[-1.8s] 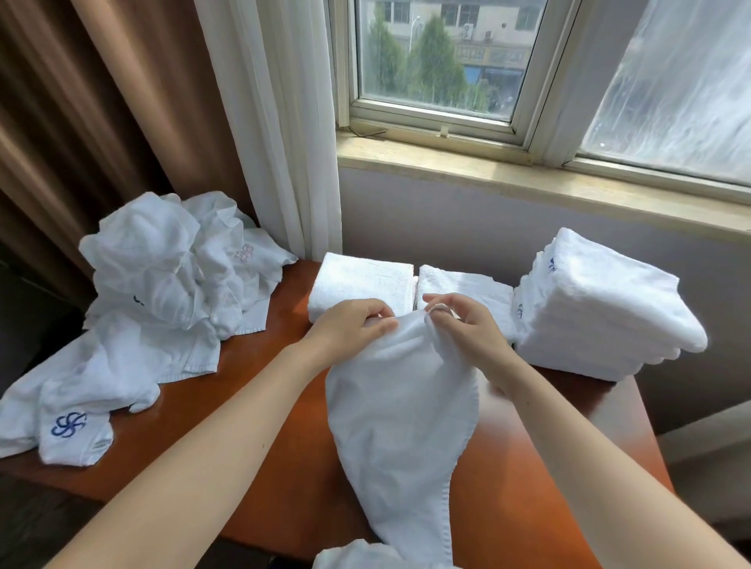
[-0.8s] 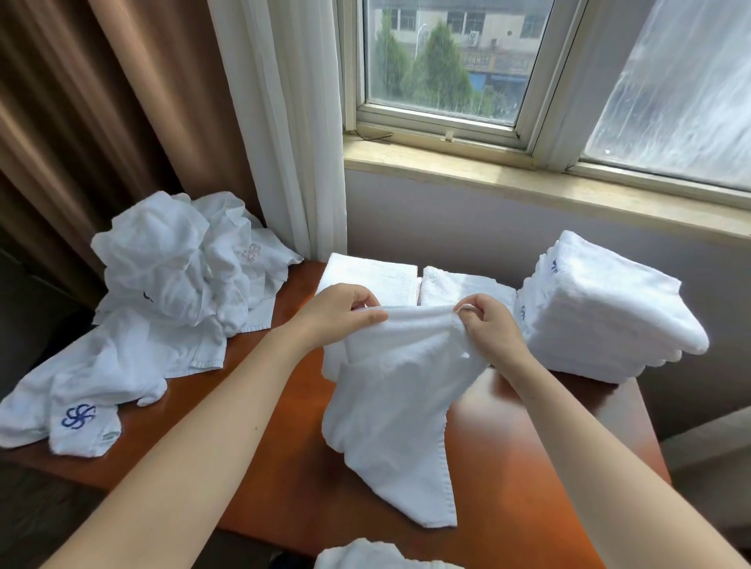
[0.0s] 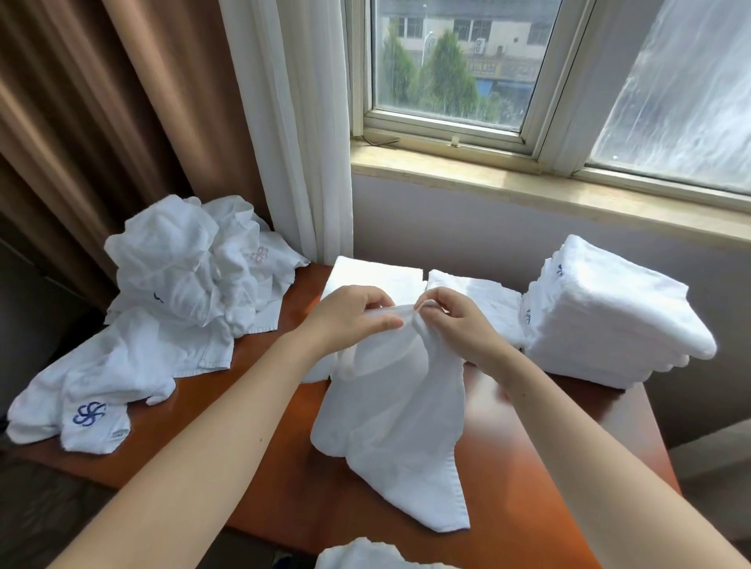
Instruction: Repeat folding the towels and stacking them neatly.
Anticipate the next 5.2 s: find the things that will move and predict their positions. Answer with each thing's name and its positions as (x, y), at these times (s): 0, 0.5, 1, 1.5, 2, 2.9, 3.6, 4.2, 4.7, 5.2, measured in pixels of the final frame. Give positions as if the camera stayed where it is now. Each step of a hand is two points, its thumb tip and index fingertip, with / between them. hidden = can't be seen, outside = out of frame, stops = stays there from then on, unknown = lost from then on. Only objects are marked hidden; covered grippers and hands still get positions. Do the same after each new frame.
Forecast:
white towel with red lettering: (393, 405) (405, 410) (405, 415) (406, 415) (404, 415) (398, 414) (394, 402) (385, 392) (390, 394) (375, 368)
left hand: (401, 318)/(391, 319) (393, 297)/(390, 300) (391, 318)/(385, 320) (379, 314)/(370, 322) (388, 295)/(390, 294) (391, 292)/(402, 297) (390, 284)/(394, 286) (370, 281)/(371, 276) (391, 300)/(395, 287) (336, 278)/(331, 266)
right hand: (428, 308)/(416, 312) (440, 306)/(428, 310) (421, 310)/(410, 316) (448, 310)/(437, 314) (429, 311)/(417, 306) (391, 303)/(405, 302) (397, 309)/(404, 309) (417, 325)/(442, 335) (417, 324)/(435, 331) (431, 317)/(433, 307)

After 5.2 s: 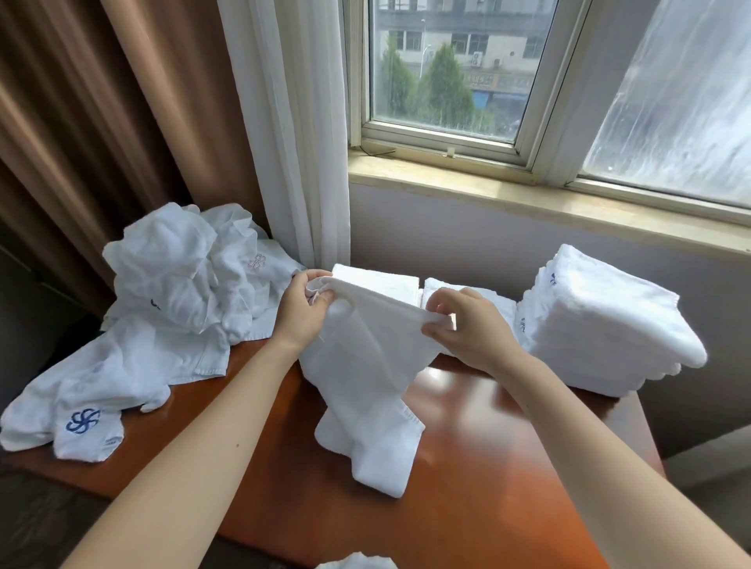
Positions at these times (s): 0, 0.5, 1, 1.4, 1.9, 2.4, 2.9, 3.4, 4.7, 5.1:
white towel with red lettering: (370, 375) (368, 374) (356, 344) (356, 285) (344, 321) (331, 264) (330, 393) (340, 438) (342, 419) (341, 417)
left hand: (332, 285)/(327, 274) (281, 294)/(282, 276) (235, 235)/(246, 229) (195, 180)/(202, 167) (202, 196)/(212, 182) (179, 172)/(162, 145) (182, 333)/(165, 313) (211, 387)/(205, 372) (273, 357)/(260, 351) (267, 390)/(239, 377)
right hand: (425, 324)/(427, 315) (474, 327)/(461, 328) (476, 295)/(482, 298) (511, 199)/(516, 180) (500, 214)/(495, 213) (509, 200)/(504, 193) (453, 341)/(443, 341) (437, 392)/(430, 390) (422, 371)/(423, 370) (417, 403)/(422, 383)

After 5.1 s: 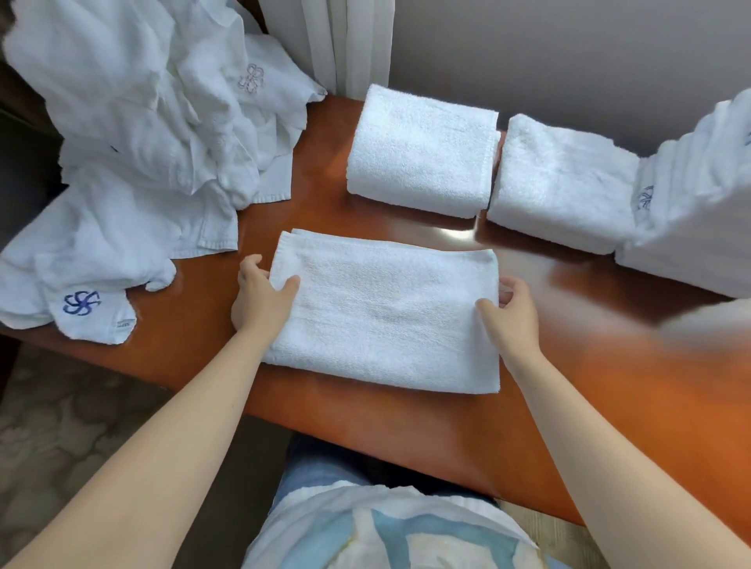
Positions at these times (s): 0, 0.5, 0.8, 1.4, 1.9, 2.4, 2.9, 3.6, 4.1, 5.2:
white towel with red lettering: (387, 312) (381, 317) (380, 318) (371, 322) (369, 323) (375, 332) (403, 326) (393, 325) (391, 309) (385, 275)
left hand: (294, 274)/(256, 256) (263, 333)/(260, 334) (252, 325)/(250, 326) (459, 388)/(460, 352) (442, 383)/(456, 343) (472, 399)/(462, 388) (413, 412)/(406, 369) (402, 397)/(413, 368) (323, 275)/(358, 311) (327, 231)/(330, 233)
right hand: (483, 302)/(493, 277) (483, 355)/(485, 366) (483, 360)/(488, 375) (474, 351)/(463, 355) (485, 345)/(478, 332) (485, 330)/(472, 319) (486, 398)/(486, 370) (453, 378)/(450, 364) (438, 271)/(448, 295) (427, 223)/(432, 236)

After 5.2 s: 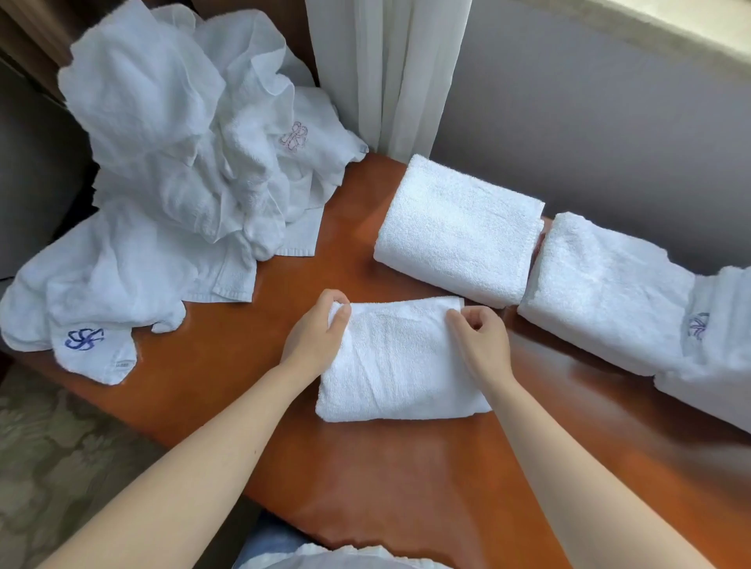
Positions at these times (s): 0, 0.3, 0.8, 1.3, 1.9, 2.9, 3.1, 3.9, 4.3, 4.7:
white towel with red lettering: (399, 361) (398, 358) (403, 354) (394, 341) (397, 347) (398, 372) (401, 376) (565, 271) (573, 275) (566, 282)
left hand: (345, 304)/(348, 306) (339, 301)/(339, 304) (344, 292)/(333, 299) (345, 334)/(327, 358) (337, 358)/(320, 364) (356, 422)/(365, 386) (359, 426)/(373, 373) (557, 312)/(598, 242) (583, 284)/(617, 224) (572, 282)/(605, 221)
right hand: (452, 312)/(455, 326) (454, 300)/(460, 319) (465, 305)/(461, 319) (459, 357)/(474, 373) (461, 380)/(468, 381) (476, 436)/(453, 385) (457, 454)/(450, 400) (712, 356)/(712, 288) (732, 311)/(709, 271) (679, 332)/(698, 277)

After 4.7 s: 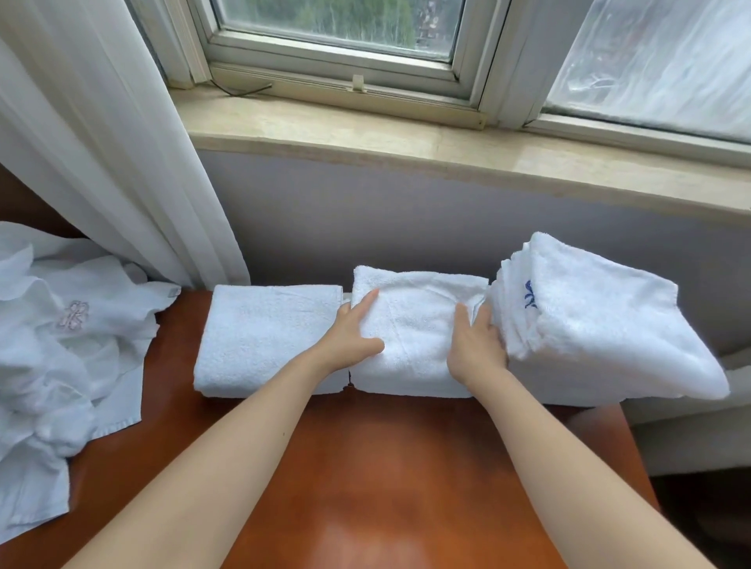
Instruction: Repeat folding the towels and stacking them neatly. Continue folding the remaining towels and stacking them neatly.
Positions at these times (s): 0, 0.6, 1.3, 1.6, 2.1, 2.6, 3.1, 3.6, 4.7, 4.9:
left hand: (375, 346)/(380, 287) (374, 348)/(391, 287) (284, 428)/(275, 359) (147, 529)/(120, 447) outside outside outside outside outside outside
right hand: (470, 351)/(465, 302) (464, 353)/(463, 298) (370, 406)/(353, 349) (242, 478)/(209, 419) outside outside outside outside outside outside

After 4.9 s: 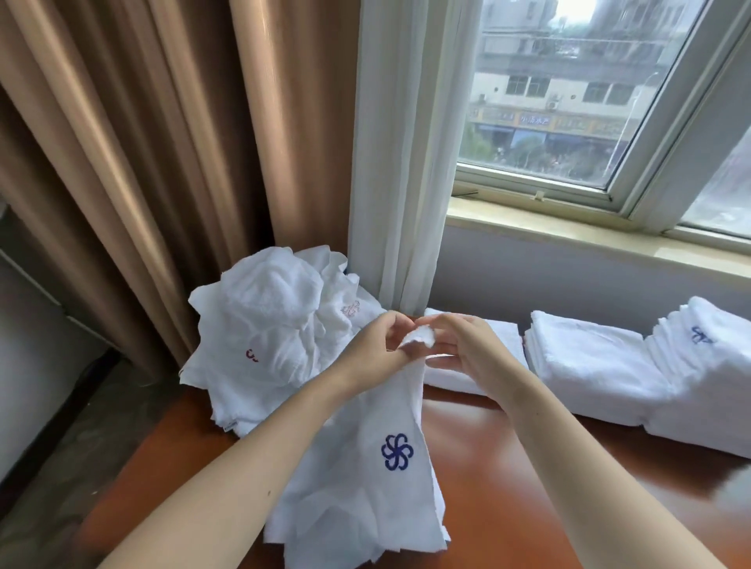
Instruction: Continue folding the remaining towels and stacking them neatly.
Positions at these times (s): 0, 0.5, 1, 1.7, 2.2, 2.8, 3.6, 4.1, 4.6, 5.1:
white towel with blue flower logo: (364, 463) (389, 442) (460, 448) (535, 471) (563, 487) (524, 474) (568, 492) (561, 484) (564, 491) (544, 479)
left hand: (432, 343)/(417, 331) (460, 270)/(457, 289) (452, 298)/(463, 312) (532, 342)/(526, 358) (586, 383)/(574, 356) (495, 343)/(499, 346) (554, 360)/(549, 377) (541, 378)/(526, 348) (536, 375)/(534, 389) (480, 365)/(482, 379)
right hand: (424, 327)/(412, 329) (460, 330)/(457, 336) (520, 329)/(514, 342) (579, 382)/(575, 394) (592, 371)/(587, 384) (579, 422)/(578, 439) (602, 389)/(604, 399) (598, 408)/(597, 416) (600, 434)/(619, 438) (608, 407)/(616, 407)

